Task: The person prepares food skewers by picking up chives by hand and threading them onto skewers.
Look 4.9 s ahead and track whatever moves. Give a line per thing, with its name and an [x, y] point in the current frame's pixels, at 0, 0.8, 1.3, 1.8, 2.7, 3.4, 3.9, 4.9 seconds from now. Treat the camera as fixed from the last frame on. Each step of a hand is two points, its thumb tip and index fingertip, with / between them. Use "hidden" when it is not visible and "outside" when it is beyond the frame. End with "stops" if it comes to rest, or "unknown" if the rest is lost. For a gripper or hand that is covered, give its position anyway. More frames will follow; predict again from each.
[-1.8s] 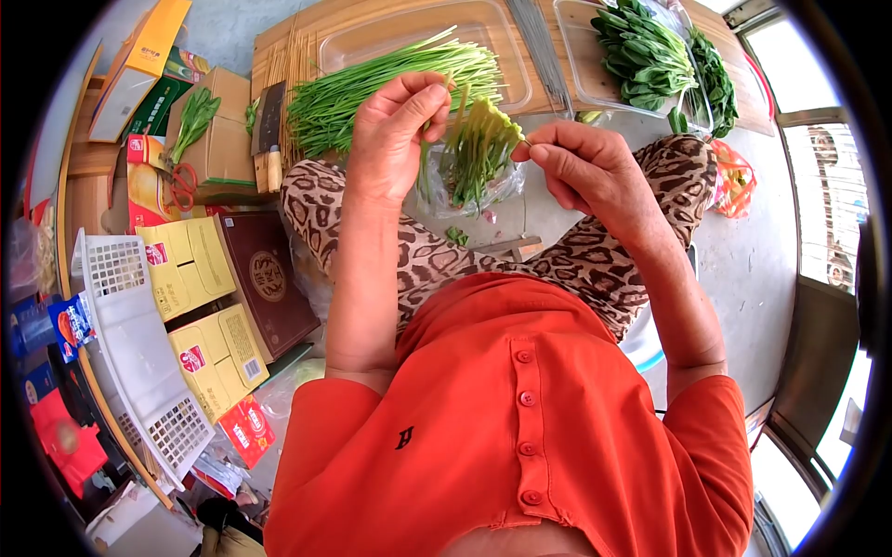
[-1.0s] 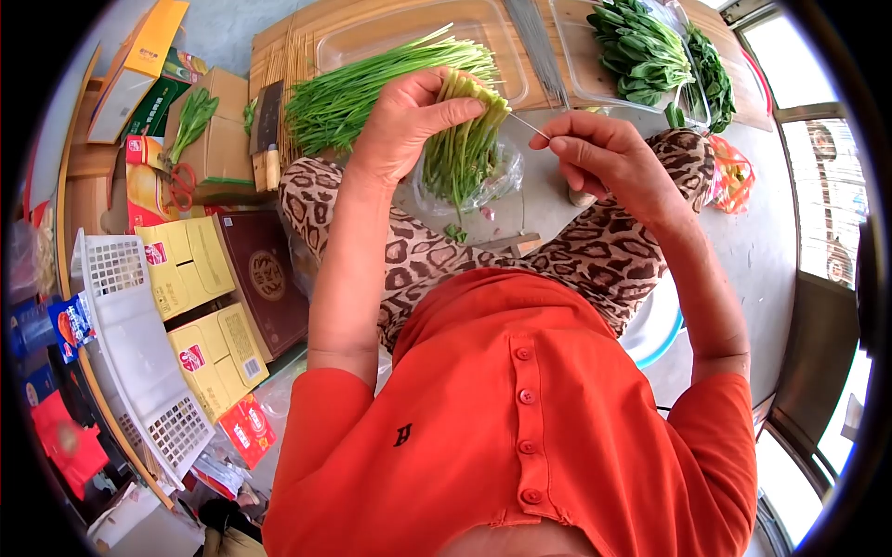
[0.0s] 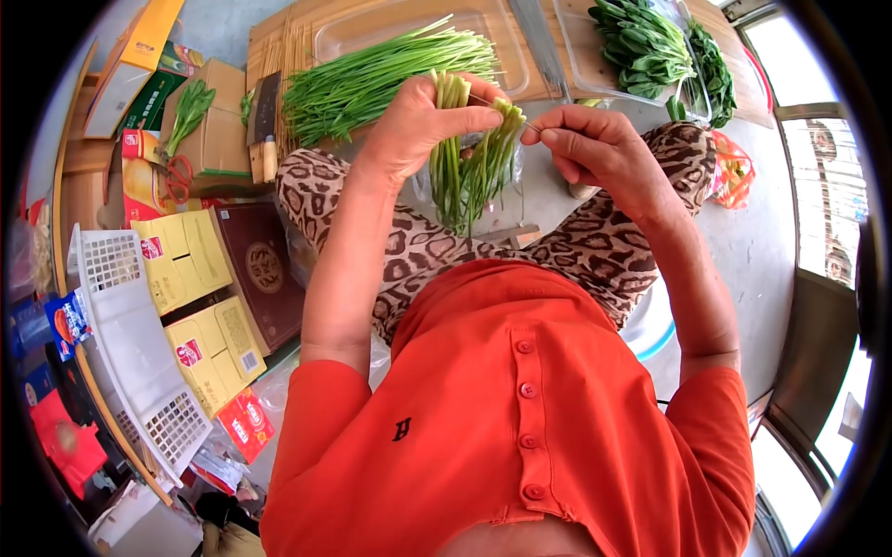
metal skewer threaded with chives: [474, 139] [481, 132] [488, 139] [493, 137] [549, 116] [555, 109] [569, 81] [505, 92]
small bunch of chives: hidden hidden hidden hidden hidden [430, 38] [415, 22] [430, 105]
left hand: [498, 117]/[498, 107] [469, 93]/[496, 94] [515, 129]/[514, 121] [497, 107]/[511, 104] [446, 53]/[445, 50] [451, 30]/[444, 21] outside [421, 36]/[438, 35]
right hand: [546, 133]/[529, 142] [551, 134]/[534, 145] [552, 134]/[535, 148] [552, 131]/[541, 148] [584, 131]/[573, 141] [591, 127]/[579, 134] [616, 106]/[597, 112] [568, 121]/[547, 131]

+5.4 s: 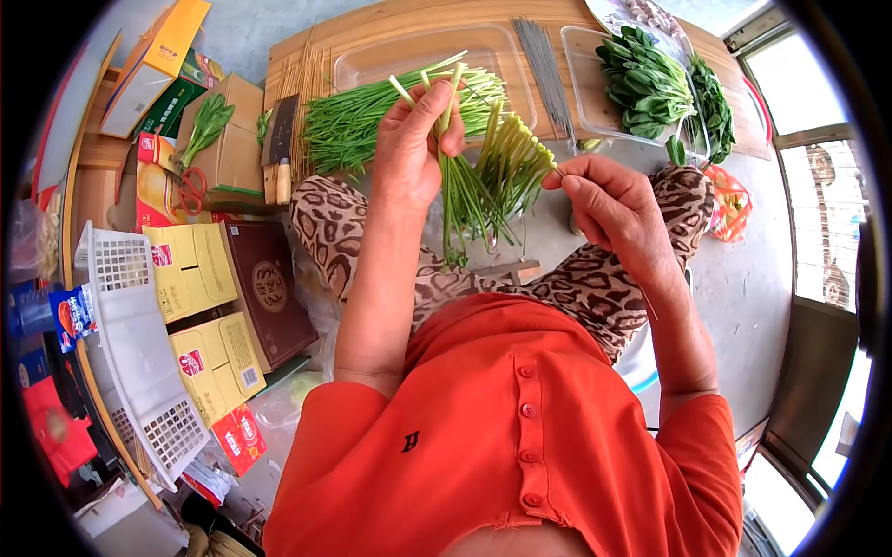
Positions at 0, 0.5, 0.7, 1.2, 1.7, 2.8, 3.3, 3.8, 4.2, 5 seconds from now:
metal skewer threaded with chives: [516, 150] [514, 152] [514, 152] [515, 164] [512, 165] [501, 153] [500, 153] [501, 152] [500, 154] [503, 165]
small bunch of chives: [447, 156] [444, 157] [443, 157] [426, 158] [424, 160] [429, 159] [431, 161] [432, 162] [431, 164] [418, 169]

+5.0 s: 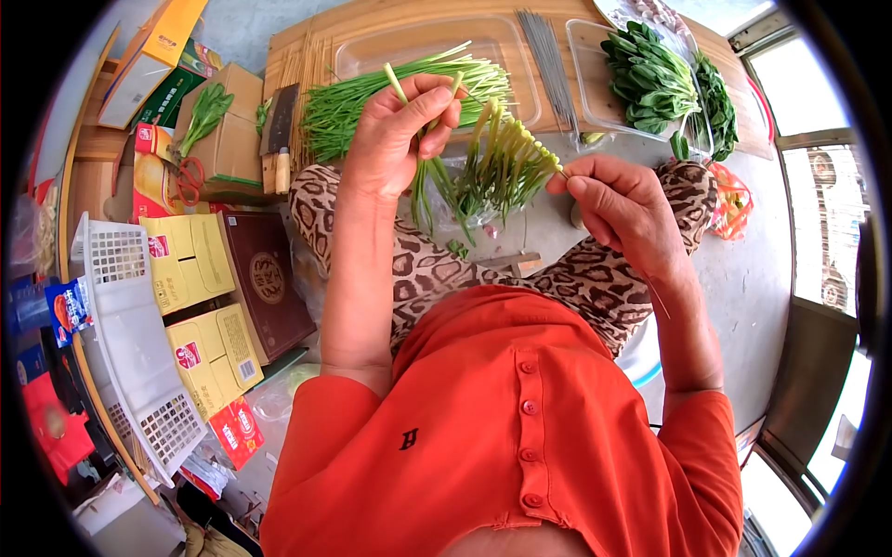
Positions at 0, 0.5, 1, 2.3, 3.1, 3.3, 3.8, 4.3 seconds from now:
metal skewer threaded with chives: [511, 153] [515, 142] [516, 142] hidden [507, 142] [512, 148] [511, 150] [514, 132]
small bunch of chives: [424, 156] [432, 146] [428, 134] [438, 145] [432, 149] [428, 151] [426, 155] hidden
left hand: [444, 92]/[458, 90] [441, 80]/[462, 80] [419, 67]/[442, 59] [439, 75]/[459, 69] [437, 77]/[459, 75] [440, 82]/[460, 81] [443, 91]/[461, 87] [480, 93]/[493, 82]

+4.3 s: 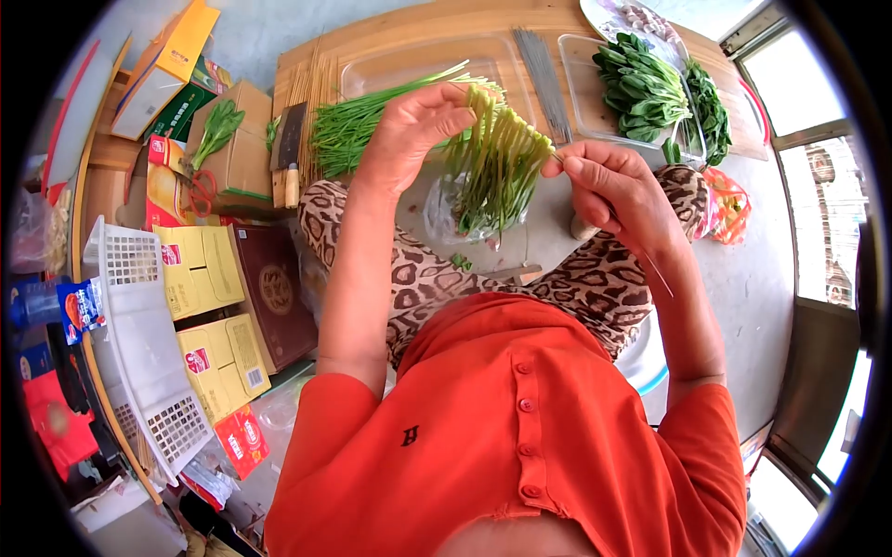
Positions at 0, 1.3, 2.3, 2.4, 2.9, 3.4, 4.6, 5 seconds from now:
metal skewer threaded with chives: [500, 143] [551, 149] [523, 146] [524, 141] [519, 146] stops
left hand: [470, 110]/[481, 99] [564, 122]/[568, 112] [506, 78]/[531, 85] [500, 78]/[526, 83] [491, 81]/[522, 88] [489, 83]/[519, 91] [498, 86]/[525, 95] [491, 82]/[521, 90]
right hand: [573, 159]/[549, 176] [632, 178]/[608, 188] [601, 168]/[591, 169] [588, 169]/[589, 155] [562, 137]/[576, 131] [563, 143]/[578, 137] unknown

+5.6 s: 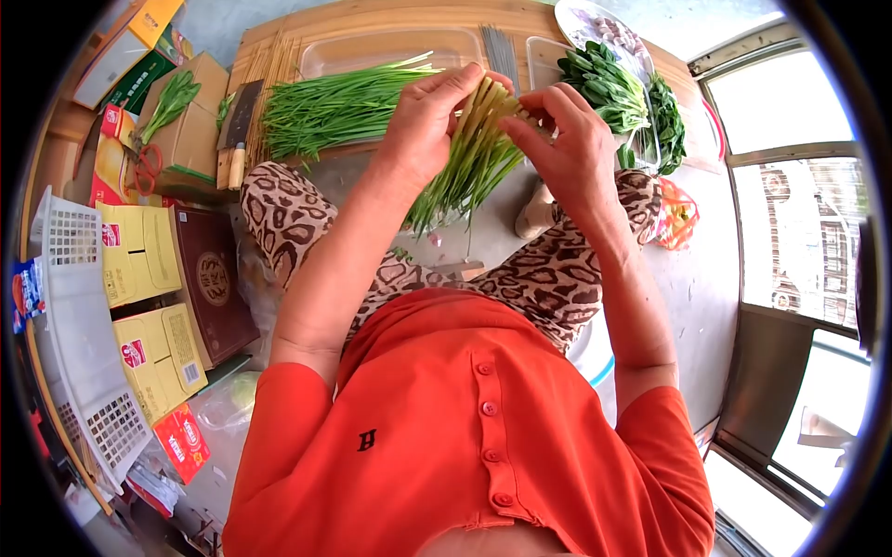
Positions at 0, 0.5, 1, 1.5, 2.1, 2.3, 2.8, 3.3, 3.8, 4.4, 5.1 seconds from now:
metal skewer threaded with chives: [479, 136] [480, 137] [481, 138] [481, 132] [494, 138] [501, 142] [517, 142] [515, 146] [542, 165] [534, 160] [516, 119]
single chive stalk: hidden hidden hidden hidden hidden hidden hidden hidden hidden [406, 82] [440, 100]
left hand: [469, 68]/[496, 81] [468, 69]/[500, 81] [466, 71]/[497, 79] [488, 111]/[501, 99] [510, 126]/[520, 120] [523, 131]/[524, 127] [529, 111]/[541, 110] [521, 121]/[533, 121] [422, 94]/[424, 90] [429, 85]/[428, 79] [462, 52]/[472, 50]
right hand: [513, 121]/[531, 113] [510, 118]/[527, 110] [513, 128]/[527, 107] [561, 150]/[553, 150] [573, 159]/[561, 159] [575, 164]/[564, 164] [585, 161]/[573, 165] [581, 166]/[569, 172] [586, 190]/[577, 194] [579, 184]/[571, 190] [571, 160]/[560, 163]

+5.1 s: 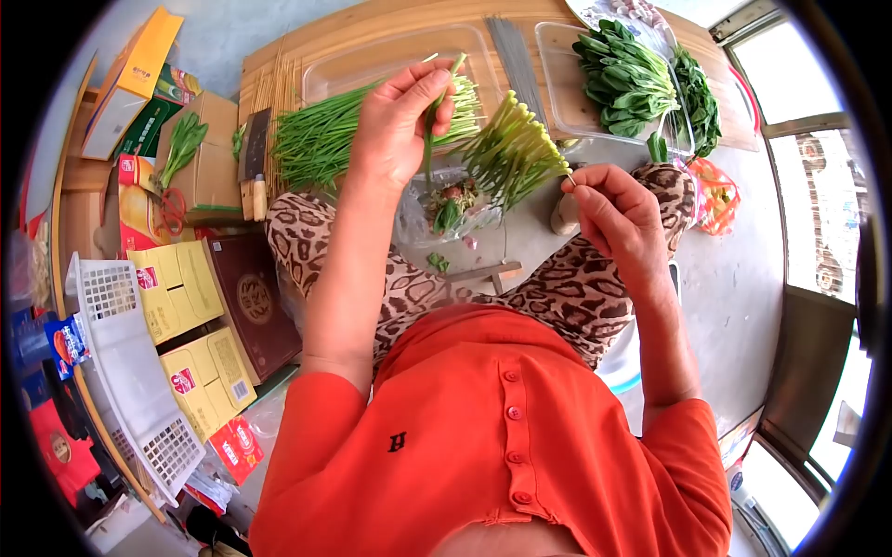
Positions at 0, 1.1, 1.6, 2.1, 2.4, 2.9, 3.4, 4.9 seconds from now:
metal skewer threaded with chives: [516, 145] [489, 157] [488, 158] [487, 160] [486, 160] [484, 157] [543, 158] [497, 163]
single chive stalk: [429, 134] [424, 152] [425, 157] [423, 158] [420, 162] [431, 164] hidden hidden
left hand: [443, 76]/[456, 68] [426, 88]/[442, 85] [425, 88]/[444, 85] [423, 90]/[444, 86] [421, 92]/[443, 88] [440, 106]/[457, 105] [434, 82]/[436, 80] [434, 80]/[448, 70]
right hand: [582, 187]/[570, 190] [559, 193]/[547, 197] unknown

